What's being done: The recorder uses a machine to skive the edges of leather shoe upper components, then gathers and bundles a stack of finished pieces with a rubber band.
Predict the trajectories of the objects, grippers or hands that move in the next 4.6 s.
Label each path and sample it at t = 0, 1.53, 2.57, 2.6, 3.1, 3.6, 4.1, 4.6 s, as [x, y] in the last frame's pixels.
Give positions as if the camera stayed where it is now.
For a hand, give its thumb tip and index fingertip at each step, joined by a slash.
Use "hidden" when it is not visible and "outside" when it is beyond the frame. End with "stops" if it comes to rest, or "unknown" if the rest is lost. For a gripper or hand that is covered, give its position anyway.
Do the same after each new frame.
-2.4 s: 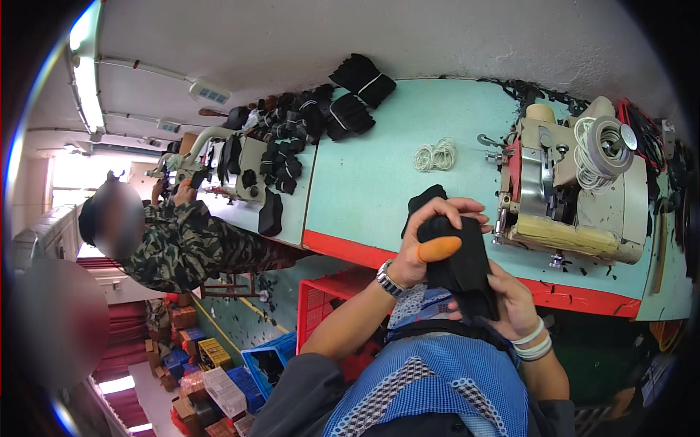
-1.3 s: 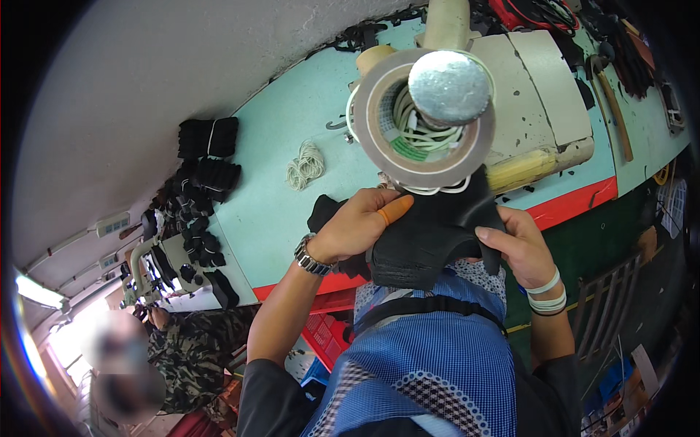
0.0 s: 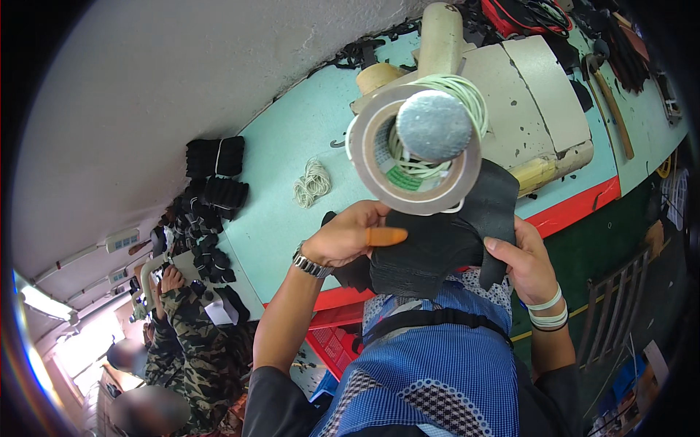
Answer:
stack of black leather pieces: [443, 238] [448, 239] [460, 237] [462, 236] [469, 223] [475, 225] [473, 227] [481, 223]
left hand: [404, 215]/[416, 215] [405, 221]/[413, 233] [408, 230]/[420, 226] [409, 228]/[420, 225] [411, 225]/[424, 226] [408, 224]/[421, 235] [408, 221]/[421, 227] [409, 213]/[418, 220]
right hand: [489, 244]/[478, 225] [493, 253]/[484, 226] [499, 251]/[502, 216] [502, 252]/[506, 216] [507, 251]/[511, 217] [514, 258]/[519, 217] stops

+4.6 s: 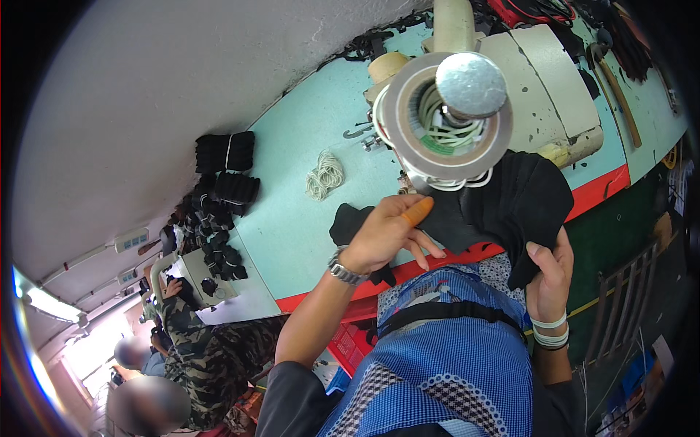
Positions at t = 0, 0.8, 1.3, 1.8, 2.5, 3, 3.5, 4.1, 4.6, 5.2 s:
stack of black leather pieces: [498, 210] [499, 255] [504, 268] [504, 263] [460, 287] [475, 246] [410, 243] [461, 282] [462, 267] [385, 268]
left hand: [426, 201]/[434, 209] [498, 266]/[471, 229] [430, 305]/[442, 233] [389, 315]/[451, 240] [446, 292]/[458, 261] [449, 250]/[448, 239] [422, 189]/[432, 182] [395, 235]/[396, 205] [405, 214]/[408, 196] [408, 234]/[412, 188]
right hand: [533, 240]/[536, 204] [503, 297]/[500, 255] [529, 254]/[538, 250] [511, 263]/[548, 250] [483, 280]/[471, 263] [496, 243]/[493, 232] [498, 165]/[494, 148] [491, 163]/[492, 147] [488, 192]/[483, 186] [507, 183]/[505, 174]

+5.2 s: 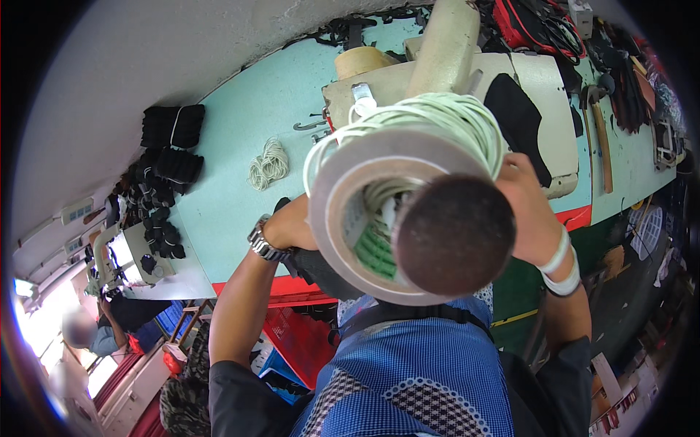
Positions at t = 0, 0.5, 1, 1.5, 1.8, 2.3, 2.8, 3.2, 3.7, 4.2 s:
stack of black leather pieces: [323, 273] [418, 272] [423, 316] [360, 258] [349, 264] [348, 268] [403, 263] [342, 268] [356, 272] [444, 282]
black leather piece: hidden [494, 194] [537, 127] [537, 127] [537, 127] [537, 127] hidden hidden hidden hidden
left hand: [351, 241]/[364, 191] [347, 235]/[351, 217] [400, 311]/[407, 288] [367, 213]/[378, 206] [369, 204]/[381, 191] [370, 220]/[384, 198] [339, 223]/[349, 202] [366, 214]/[378, 186] [384, 231]/[395, 187] [439, 252]/[395, 173]
right hand: [468, 214]/[468, 203] [507, 189]/[509, 175] [465, 290]/[449, 279] [484, 201]/[484, 189] [463, 192]/[458, 174] [463, 197]/[461, 174] [453, 213]/[452, 201] [502, 240]/[501, 224] [557, 166]/[556, 153] [404, 116]/[382, 77]

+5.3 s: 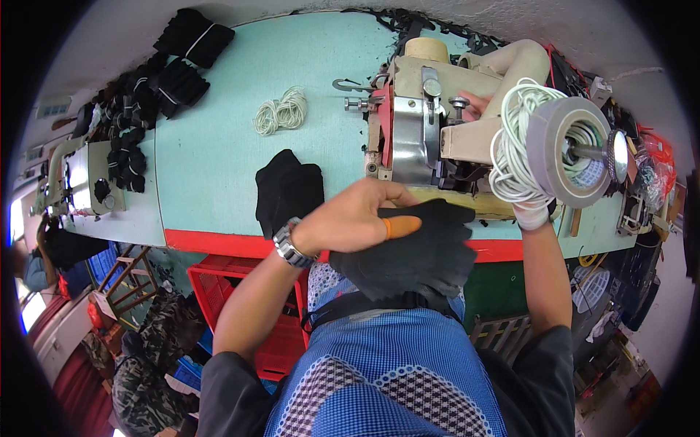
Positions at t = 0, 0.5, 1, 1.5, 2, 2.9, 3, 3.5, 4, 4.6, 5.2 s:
stack of black leather pieces: [410, 253] [368, 219] [307, 228] [393, 239] [319, 230] [293, 224] [303, 228] [353, 247] [396, 262] hidden hidden
left hand: [419, 219]/[422, 196] [414, 179]/[387, 183] [355, 191]/[365, 164] [352, 189]/[362, 166] [375, 204]/[388, 164] [369, 197]/[373, 163] [383, 201]/[389, 170] [367, 220]/[374, 204] [357, 236]/[356, 228] [382, 235]/[366, 246] [421, 265]/[414, 261]
right hand: [464, 136]/[470, 99] [481, 185]/[482, 166] [498, 195]/[506, 189] [469, 215]/[470, 204] [486, 208]/[488, 199] [513, 196]/[520, 183] [463, 190]/[469, 174] [456, 204]/[455, 194] [514, 181]/[539, 176] [534, 215]/[542, 206] [423, 259]/[428, 258]

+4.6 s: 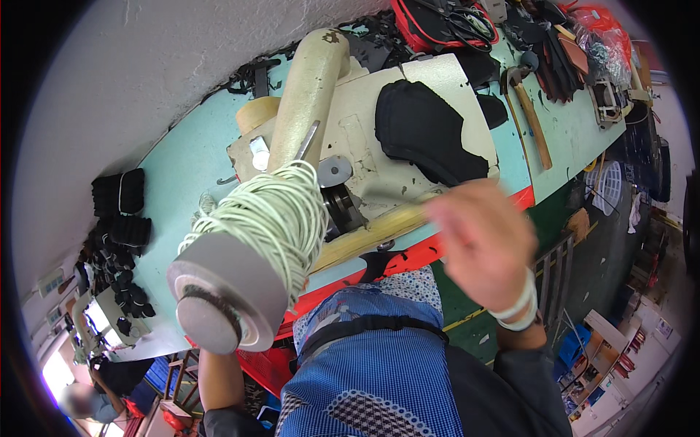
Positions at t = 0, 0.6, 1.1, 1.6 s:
black leather piece: hidden [385, 261] [434, 125] [434, 125]
left hand: [308, 294]/[304, 304] [391, 281]/[389, 277] [385, 200]/[386, 179] [372, 148]/[382, 102]
right hand: [445, 214]/[443, 204] [394, 273]/[401, 269] [455, 186]/[459, 170] [522, 105]/[471, 77]

